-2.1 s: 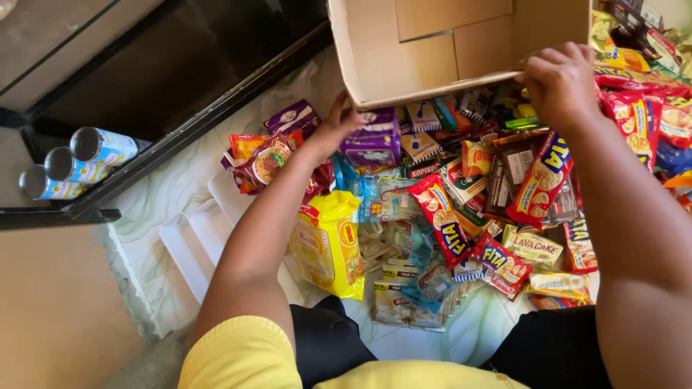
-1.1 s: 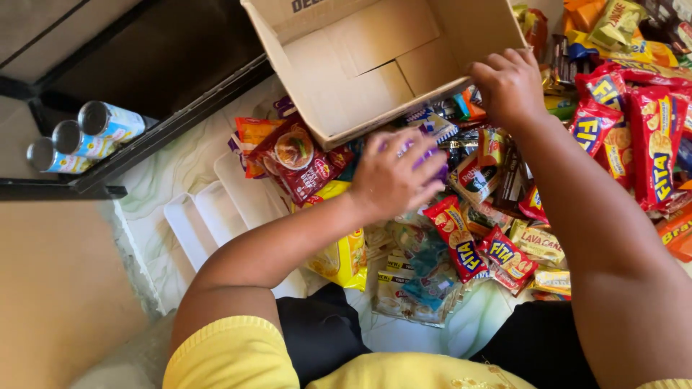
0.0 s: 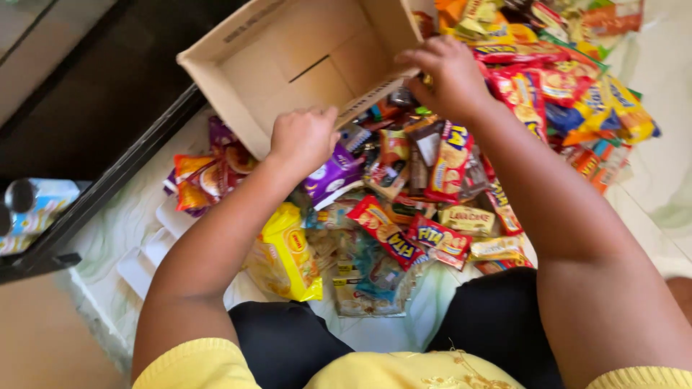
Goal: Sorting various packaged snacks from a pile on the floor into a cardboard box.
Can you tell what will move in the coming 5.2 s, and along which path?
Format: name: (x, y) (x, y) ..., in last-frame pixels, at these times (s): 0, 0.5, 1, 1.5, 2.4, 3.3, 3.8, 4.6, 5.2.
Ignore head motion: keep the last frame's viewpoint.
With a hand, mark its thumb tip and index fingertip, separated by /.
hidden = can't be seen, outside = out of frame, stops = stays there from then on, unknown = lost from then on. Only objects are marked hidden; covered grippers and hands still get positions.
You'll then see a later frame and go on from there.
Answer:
open cardboard box: (303, 67) (247, 72) stops
green Wafello pack: hidden hidden (427, 120) (443, 139) (397, 105) (256, 98) (269, 111) (286, 110) (252, 117)
orange cheese wafer pack: hidden (537, 207) (530, 187) (564, 176) (560, 91) (262, 110) (264, 124) (284, 122) (257, 125)
left hand: (334, 140)/(326, 126) (556, 151)/(574, 89) (476, 214)/(489, 164) (475, 193)/(475, 168) (371, 102)/(361, 75) (242, 119)/(239, 96) (247, 122)/(255, 122) (265, 123)/(271, 119) (401, 113)/(398, 112)
right hand: (414, 86)/(404, 64) (575, 117)/(590, 98) (515, 204)/(546, 175) (554, 185)/(560, 171) (582, 80)/(587, 53) (286, 111)/(267, 109) (270, 137)/(258, 117) (295, 112)/(289, 97) (434, 82)/(427, 80)

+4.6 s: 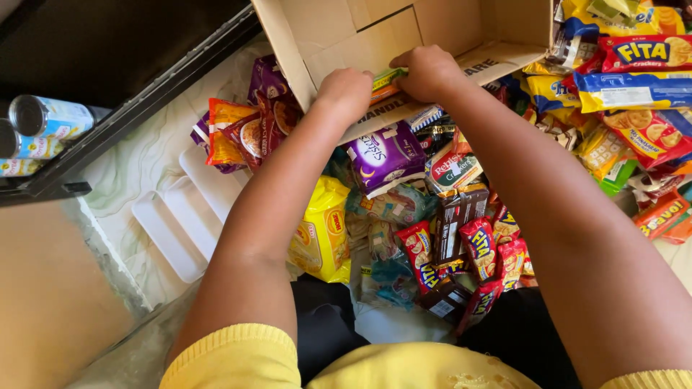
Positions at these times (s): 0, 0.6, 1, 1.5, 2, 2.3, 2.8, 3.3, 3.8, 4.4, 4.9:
green Wafello pack: (387, 79) (359, 87) stops
orange cheese wafer pack: (384, 93) (361, 95) stops
green Wafello pack: (616, 173) (616, 173) (622, 164) (618, 181) (635, 178) (629, 198) (582, 234) (591, 234) (592, 233) (538, 150) (353, 30)
orange cheese wafer pack: hidden hidden outside outside outside outside outside outside (620, 231) (489, 62) (312, 50)
left hand: (359, 89)/(364, 85) (555, 119)/(550, 117) (589, 184)/(597, 173) (591, 195)/(593, 192) (547, 165)/(563, 163) (541, 204)/(557, 202) (650, 174)/(666, 168) (652, 188)/(672, 184) (527, 237)/(569, 229) (473, 93)/(478, 29) (299, 37)/outside
right hand: (397, 83)/(391, 64) (583, 82)/(572, 77) (625, 167)/(620, 179) (609, 190)/(612, 182) (562, 192)/(580, 183) (589, 190)/(577, 189) (566, 217)/(559, 199) (577, 215)/(579, 196) (597, 201)/(569, 191) (529, 75)/(524, 41) (387, 34)/(375, 20)

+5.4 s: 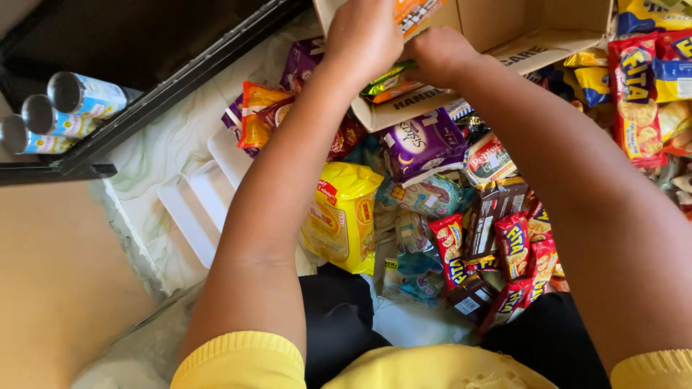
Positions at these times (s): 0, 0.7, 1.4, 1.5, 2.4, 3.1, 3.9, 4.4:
open cardboard box: (476, 27) (476, 27) (476, 27) (476, 27) (476, 27) (476, 27) (476, 27) outside
green Wafello pack: (387, 83) (387, 83) (387, 83) (387, 83) (387, 83) (436, 80) (366, 86) (402, 82)
orange cheese wafer pack: (396, 92) (400, 88) (504, 29) (498, 28) (490, 62) (475, 73) (465, 66) hidden
green Wafello pack: (391, 73) (426, 79) (426, 79) (426, 79) (426, 79) (451, 72) (367, 78) (398, 72)
orange cheese wafer pack: (416, 13) (422, 10) (426, 16) (429, 9) (451, 36) (467, 57) (465, 50) hidden
left hand: (390, 22)/outside (393, 19)/(401, 5) (409, 31)/outside (411, 17)/outside unknown
right hand: (408, 80)/(403, 64) (435, 75)/(432, 70) (519, 37)/(523, 25) (534, 12)/(552, 7) (515, 63)/(502, 43) (494, 78)/(476, 43) (483, 62)/(478, 39) (548, 40)/(556, 33)

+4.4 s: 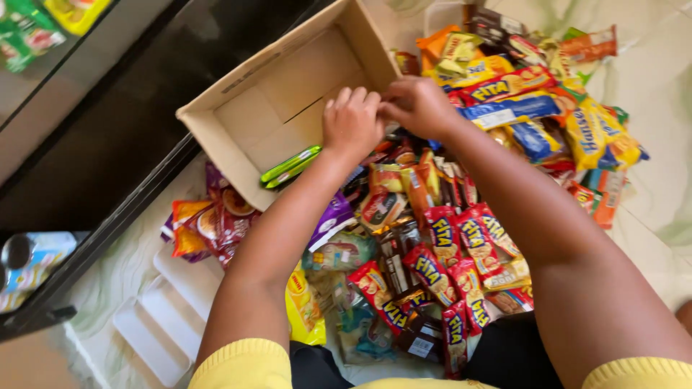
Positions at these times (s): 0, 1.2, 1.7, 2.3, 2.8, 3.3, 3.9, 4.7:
orange cheese wafer pack: (438, 45) (459, 68) (469, 62) (335, 86) (306, 103) (338, 111) (359, 103) (342, 117)
orange cheese wafer pack: hidden (464, 89) (450, 71) (318, 87) (298, 128) (282, 127) (287, 130) (340, 108)
left hand: (378, 113)/(372, 110) (452, 67)/(412, 43) (466, 57)/(442, 44) (344, 78)/(292, 39) (292, 116)/(261, 116) (277, 115)/(244, 119) (262, 115)/(247, 129) (335, 145)/(323, 111)
right hand: (385, 112)/(390, 105) (482, 120)/(484, 113) (467, 104)/(491, 54) (340, 127)/(330, 57) (333, 120)/(311, 99) (361, 106)/(346, 102) (304, 141)/(284, 115) (354, 101)/(343, 87)

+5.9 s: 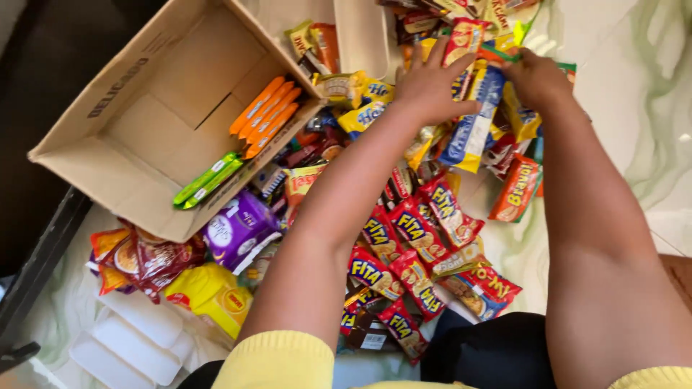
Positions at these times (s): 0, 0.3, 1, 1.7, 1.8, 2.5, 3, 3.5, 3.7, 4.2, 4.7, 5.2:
orange cheese wafer pack: hidden hidden hidden (446, 82) (452, 80) (447, 79) (444, 89) (446, 73) (424, 52) (172, 133) (38, 166) (112, 138)
orange cheese wafer pack: hidden hidden hidden hidden hidden hidden hidden (424, 106) (390, 101) (261, 158) (166, 128) (219, 112)
left hand: (472, 111)/(472, 53) (426, 150)/(435, 110) (479, 79)/(468, 74) (411, 60)/(400, 46) (423, 63)/(402, 37) (434, 40)/(417, 45) (451, 73)/(431, 60) (438, 78)/(417, 47) (405, 71)/(385, 34) (182, 146)/(205, 122) (78, 168)/(73, 145) (121, 153)/(109, 134)
right hand: (503, 65)/(523, 47) (488, 96)/(491, 69) (484, 87)/(488, 69) (472, 81)/(496, 51) (475, 79)/(500, 48) (470, 77)/(496, 58) (470, 81)/(478, 64) (479, 91)/(476, 69) (479, 95)/(485, 68) (331, 187)/(293, 85) (203, 117)/(152, 101) (249, 90)/(233, 87)

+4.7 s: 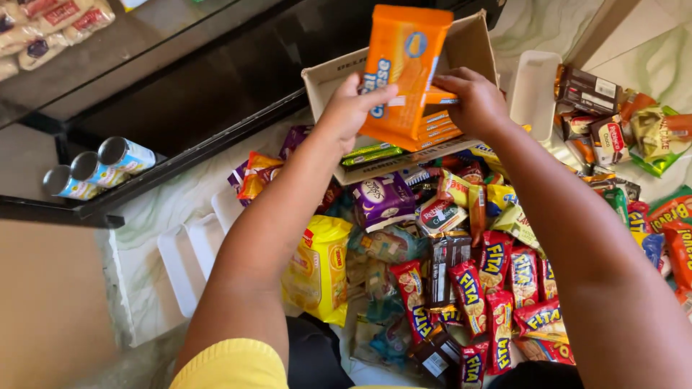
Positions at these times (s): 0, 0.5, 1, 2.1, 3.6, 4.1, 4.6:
orange cheese wafer pack: (400, 76) (404, 87) (437, 88) (467, 97) stops
orange cheese wafer pack: (438, 96) (423, 112) (437, 103) (470, 104) stops
left hand: (393, 90)/(387, 79) (381, 100)/(385, 85) (412, 98)/(424, 86) (572, 118)/(577, 104) unknown
right hand: (451, 103)/(433, 79) (452, 109)/(437, 102) (458, 100)/(454, 77) (613, 118)/(612, 108) unknown

